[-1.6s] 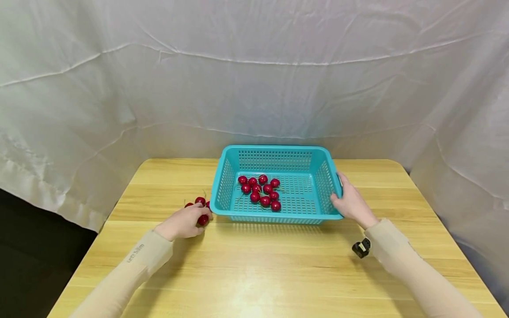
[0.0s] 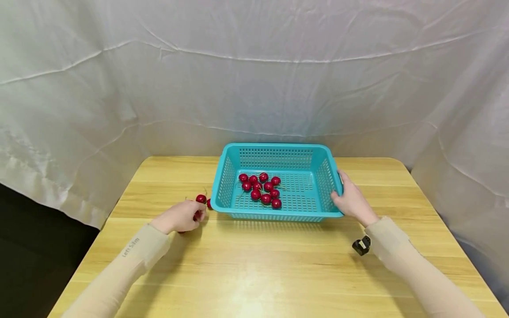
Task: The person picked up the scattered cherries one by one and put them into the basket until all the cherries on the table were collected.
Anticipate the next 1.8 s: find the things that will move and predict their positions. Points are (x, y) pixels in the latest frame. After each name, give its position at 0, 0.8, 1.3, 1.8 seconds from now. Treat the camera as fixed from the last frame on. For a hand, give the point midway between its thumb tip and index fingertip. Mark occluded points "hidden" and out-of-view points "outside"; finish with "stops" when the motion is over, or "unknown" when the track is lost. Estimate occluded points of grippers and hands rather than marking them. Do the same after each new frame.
red cherry: (197, 216) (194, 191) (205, 164) (232, 155)
left hand: (198, 220) (197, 197) (210, 171) (238, 161)

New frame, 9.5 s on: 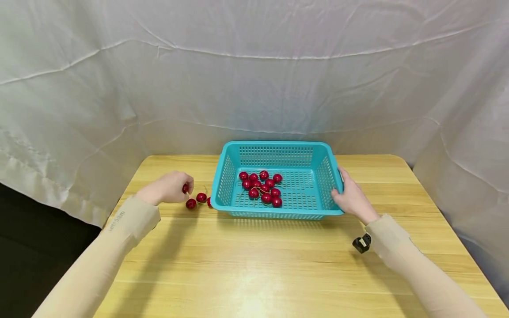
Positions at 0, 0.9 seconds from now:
red cherry: (185, 188) (227, 160)
left hand: (187, 196) (229, 166)

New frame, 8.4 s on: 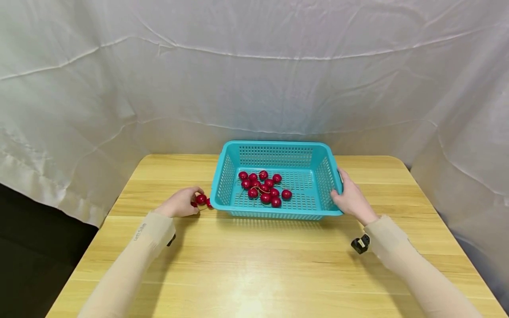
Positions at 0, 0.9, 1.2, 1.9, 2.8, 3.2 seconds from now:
red cherry: (193, 203) (183, 202) (178, 200) (170, 184) (209, 151) (229, 147)
left hand: (203, 203) (189, 206) (184, 206) (177, 191) (213, 158) (232, 154)

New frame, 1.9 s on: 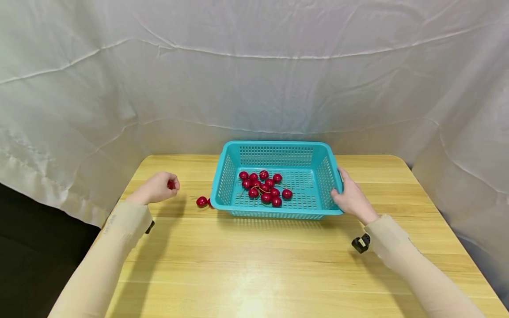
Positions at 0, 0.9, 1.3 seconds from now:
red cherry: (171, 185) (209, 151) (229, 147)
left hand: (177, 192) (213, 158) (232, 154)

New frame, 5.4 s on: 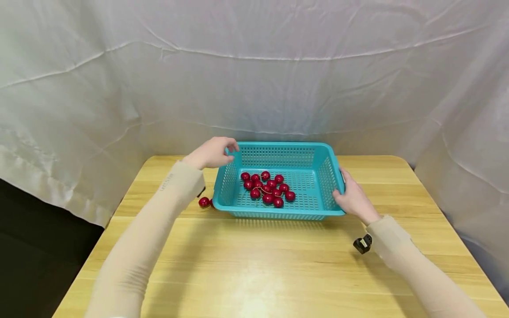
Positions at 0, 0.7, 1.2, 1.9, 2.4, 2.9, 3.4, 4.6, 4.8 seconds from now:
red cherry: (204, 202) (204, 202) (204, 202) (202, 200) (203, 200) (205, 200) (199, 200) (192, 195) (190, 193)
left hand: (237, 155) (205, 177) (207, 196) (209, 201) (211, 204) (210, 206) (204, 206) (197, 202) (196, 200)

